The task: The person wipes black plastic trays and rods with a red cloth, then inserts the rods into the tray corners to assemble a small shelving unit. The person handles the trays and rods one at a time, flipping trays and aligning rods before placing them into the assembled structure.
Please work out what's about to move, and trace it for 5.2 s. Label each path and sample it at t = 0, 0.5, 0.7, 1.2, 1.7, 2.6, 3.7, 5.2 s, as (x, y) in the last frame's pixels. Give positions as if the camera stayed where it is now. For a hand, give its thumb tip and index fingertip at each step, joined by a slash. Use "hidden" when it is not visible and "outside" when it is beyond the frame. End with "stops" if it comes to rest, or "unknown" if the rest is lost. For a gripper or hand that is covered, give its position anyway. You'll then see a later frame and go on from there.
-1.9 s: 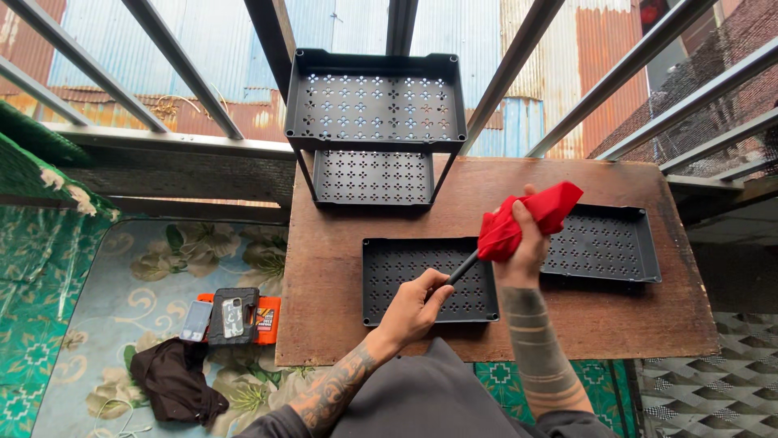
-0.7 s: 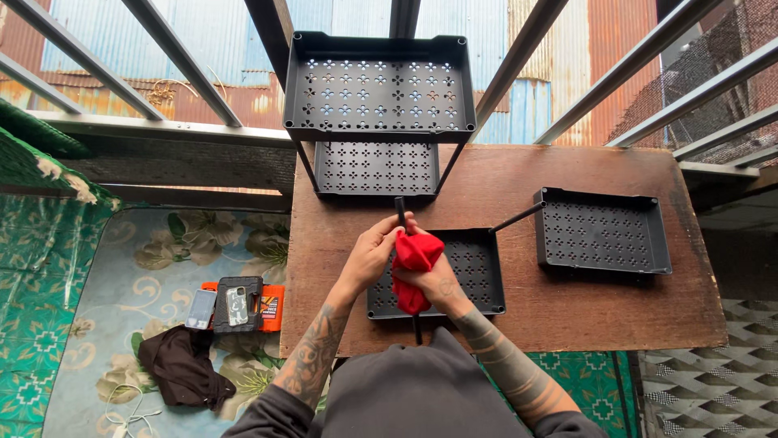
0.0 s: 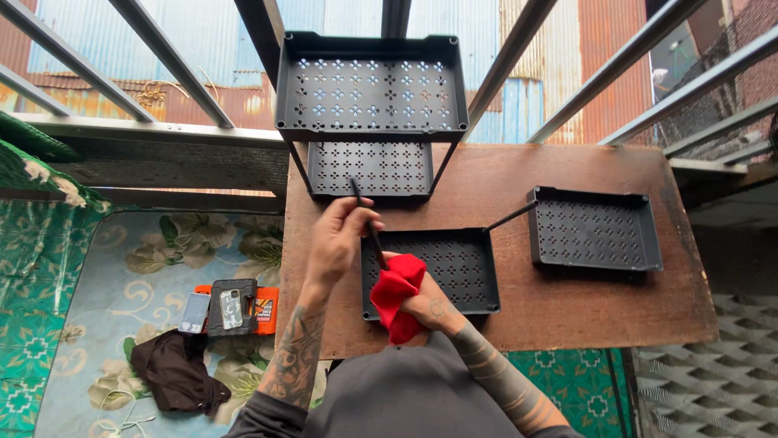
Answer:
red cloth: (397, 294) (393, 271) (402, 276) (408, 270) (476, 244) (502, 248) (511, 244) (437, 285)
black plastic rod: (378, 247) (378, 237) (386, 238) (402, 238) (494, 220) (531, 223) (534, 222) (416, 268)
left hand: (358, 208)/(368, 202) (374, 205)/(377, 198) (374, 205)/(383, 200) (394, 213)/(405, 204) (408, 260)/(417, 251) (413, 262)/(431, 249) (435, 272)/(439, 254) (381, 270)/(384, 266)
right hand: (386, 296)/(383, 255) (378, 273)/(383, 239) (387, 279)/(383, 243) (401, 252)/(404, 216) (482, 230)/(507, 192) (504, 232)/(540, 194) (518, 229)/(545, 198) (447, 284)/(432, 245)

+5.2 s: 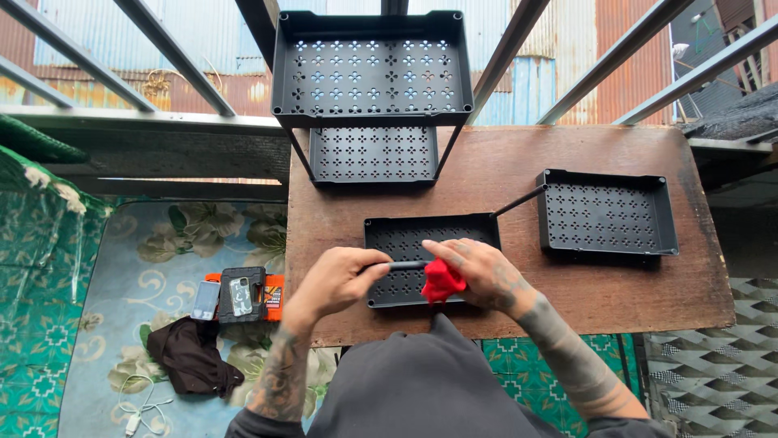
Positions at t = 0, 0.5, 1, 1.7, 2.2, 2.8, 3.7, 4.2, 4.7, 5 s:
red cloth: (441, 281) (428, 283) (426, 301) (511, 278) (656, 278) (563, 309) (534, 300) (532, 257) (588, 251) (601, 244)
black plastic rod: (419, 264) (409, 270) (400, 257) (495, 274) (513, 302) (520, 294) (493, 284) (559, 217) (566, 260) (551, 281)
left hand: (383, 267)/(386, 262) (382, 274)/(385, 265) (394, 257)/(398, 236) (477, 302)/(472, 307) (502, 320)/(495, 313) (497, 289)/(476, 279) (483, 281)/(456, 268) (536, 293)/(532, 276) (526, 314)/(523, 302) (514, 322)/(515, 313)
right hand: (452, 280)/(436, 240) (427, 286)/(411, 247) (420, 300)/(418, 256) (501, 264)/(524, 235) (674, 260)/(689, 234) (546, 327)/(538, 307) (520, 310)/(510, 288) (539, 254)/(519, 246) (592, 243)/(567, 241) (611, 233)/(585, 230)

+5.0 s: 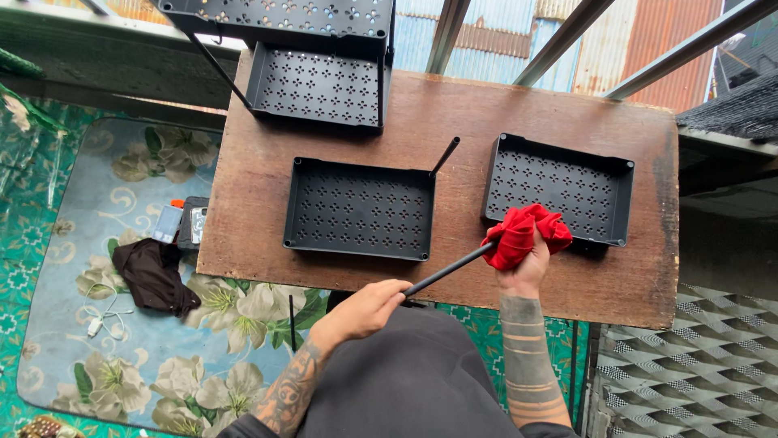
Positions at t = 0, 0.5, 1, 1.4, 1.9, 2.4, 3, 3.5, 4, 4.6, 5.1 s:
red cloth: (525, 235) (459, 249) (476, 247) stops
black plastic rod: (459, 264) (346, 209) (351, 192) (342, 174) (328, 153) (319, 160) (292, 144) (307, 149) (309, 147) (279, 150) (279, 150)
left hand: (402, 297)/(410, 289) (314, 271)/(327, 268) (328, 250)/(338, 245) (311, 215)/(310, 197) (321, 184)/(316, 167) (322, 175)/(321, 163) (328, 175)/(327, 164) (332, 174)/(331, 162) (332, 171)/(330, 159) (313, 179)/(298, 153) (233, 120)/(219, 90)
right hand: (540, 225)/(517, 218) (464, 254)/(473, 230) (375, 247)/(388, 217) (323, 199)/(324, 195) (314, 169)/(318, 164) (313, 172)/(315, 164) (301, 150)/(286, 143) (323, 155)/(335, 142) (338, 155)/(322, 143) (274, 158)/(277, 117) (293, 88)/(281, 61)

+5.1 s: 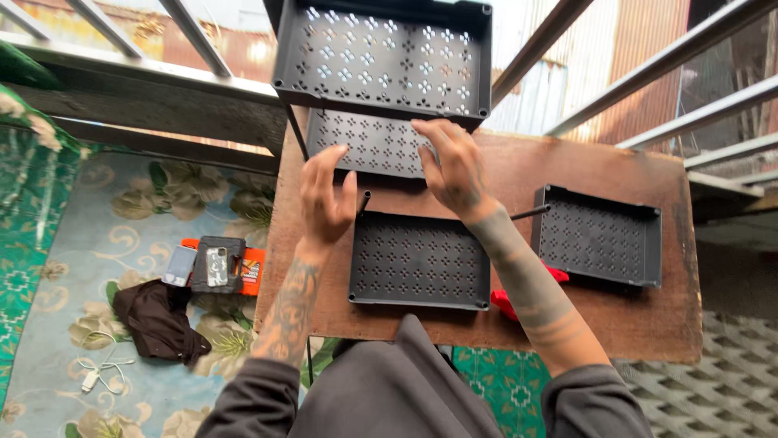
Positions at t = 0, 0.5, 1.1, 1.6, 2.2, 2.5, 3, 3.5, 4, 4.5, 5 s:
red cloth: (525, 292) (525, 292) (525, 292) (525, 292) (525, 292) (525, 292) (525, 292) (525, 292) (513, 286) (542, 263) (489, 220)
black plastic rod: hidden hidden hidden (438, 101) (453, 113) (448, 122) (476, 123) (544, 191) (614, 235) (569, 226) (506, 216)
left hand: (350, 177)/(343, 149) (374, 133)/(376, 116) (370, 134)/(378, 126) (379, 111)/(379, 105) (377, 129)/(389, 126) (395, 140)/(404, 130) (423, 88)/(427, 61) (491, 193)/(505, 183) (568, 263)/(576, 249) (533, 277)/(533, 264) (489, 267)/(487, 255)
right hand: (425, 151)/(418, 128) (415, 126)/(403, 114) (414, 137)/(408, 127) (405, 112)/(411, 101) (443, 114)/(448, 121) (439, 118)/(443, 124) (447, 118)/(449, 107) (606, 229)/(653, 209) (503, 308)/(506, 288) (554, 286)/(549, 266) (524, 203)/(509, 187)

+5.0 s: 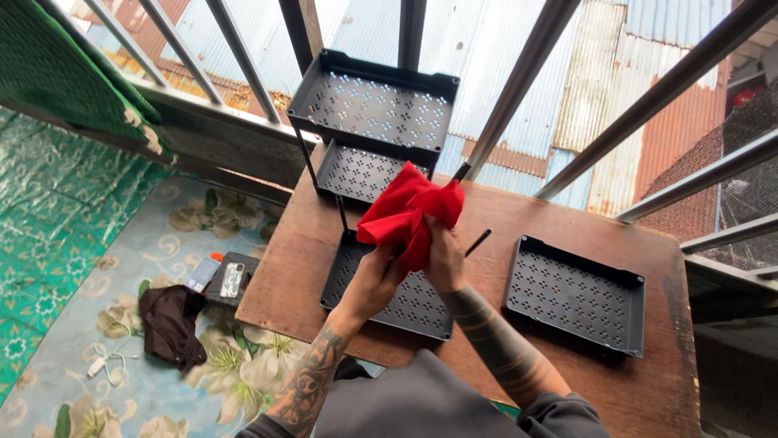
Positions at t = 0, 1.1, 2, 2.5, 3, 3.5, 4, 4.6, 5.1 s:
red cloth: (411, 214) (409, 184) (405, 220) (350, 243) (346, 256) (359, 238) (451, 214) (494, 222) (417, 230)
black plastic rod: (428, 215) (393, 193) (401, 242) (362, 189) (341, 176) (364, 183) (441, 210) (425, 231) (455, 219)
left hand: (408, 257)/(410, 248) (364, 212)/(373, 196) (356, 184)/(365, 188) (360, 144)/(372, 146) (336, 118)/(343, 122) (362, 156)/(364, 151) (389, 227)/(398, 214) (378, 243)/(393, 245) (391, 248)/(404, 238)
right hand: (443, 205)/(435, 194) (446, 180)/(431, 190) (414, 202)/(408, 201) (365, 223)/(363, 219) (351, 228)/(343, 224) (362, 220)/(352, 215) (478, 202)/(481, 192) (512, 207)/(496, 191) (442, 235)/(445, 221)

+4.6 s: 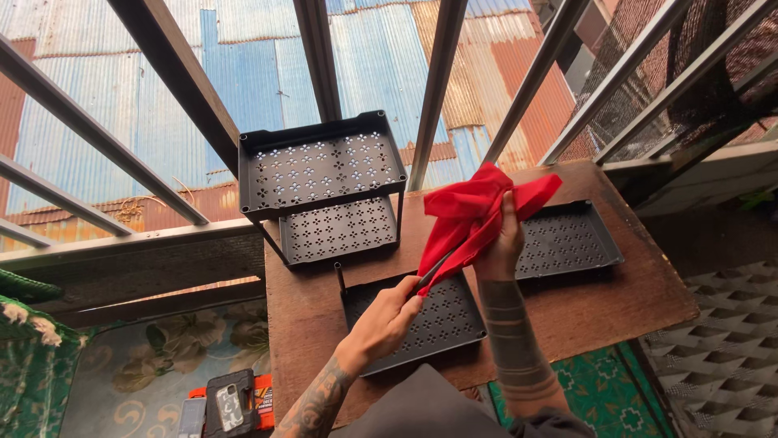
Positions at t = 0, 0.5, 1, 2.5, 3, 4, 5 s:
red cloth: (484, 218) (416, 259) (459, 325) (510, 291) stops
black plastic rod: (445, 260) (456, 234) (468, 278) (480, 304) (478, 318) (481, 296) (482, 304)
left hand: (417, 298)/(424, 289) (424, 293)/(426, 276) (464, 254)/(468, 246) (454, 333)/(448, 317) (454, 328)/(452, 316) stops
right hand: (502, 201)/(478, 193) (450, 254)/(442, 239) (475, 312)/(457, 303) (474, 305)/(470, 300) (469, 319)/(474, 311) (477, 308)/(488, 305) (477, 311)/(490, 315)

